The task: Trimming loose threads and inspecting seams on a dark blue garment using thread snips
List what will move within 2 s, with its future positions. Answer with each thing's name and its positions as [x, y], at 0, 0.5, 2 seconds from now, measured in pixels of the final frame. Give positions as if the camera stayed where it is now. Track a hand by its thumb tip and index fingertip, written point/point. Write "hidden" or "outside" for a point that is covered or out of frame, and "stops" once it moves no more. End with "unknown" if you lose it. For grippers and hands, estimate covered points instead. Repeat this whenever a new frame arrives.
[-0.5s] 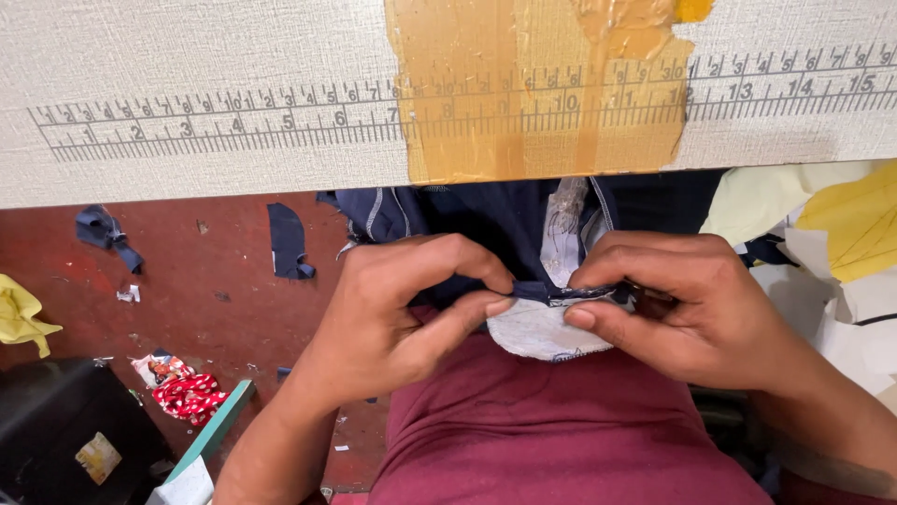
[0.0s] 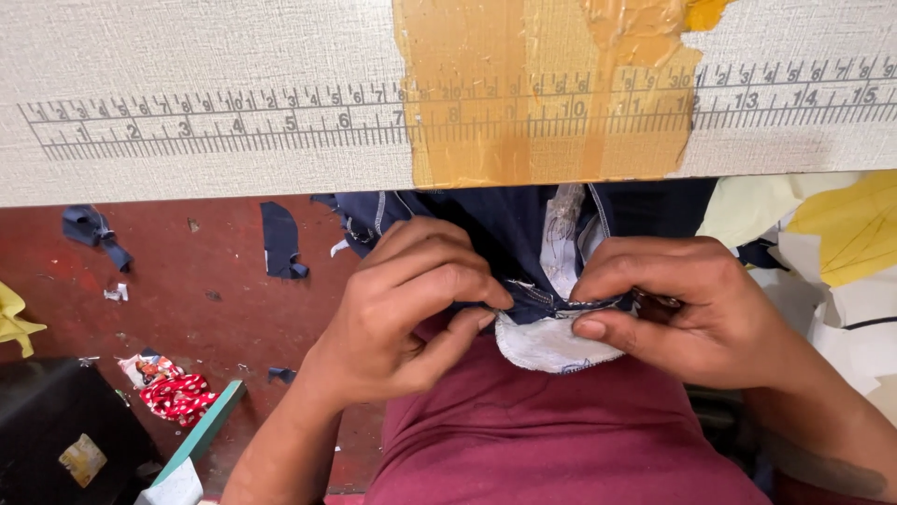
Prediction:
left hand: [492, 303]/[499, 300] [534, 353]/[503, 307] [538, 326]/[527, 298]
right hand: [576, 329]/[581, 320] [584, 323]/[585, 314] [575, 305]/[561, 296]

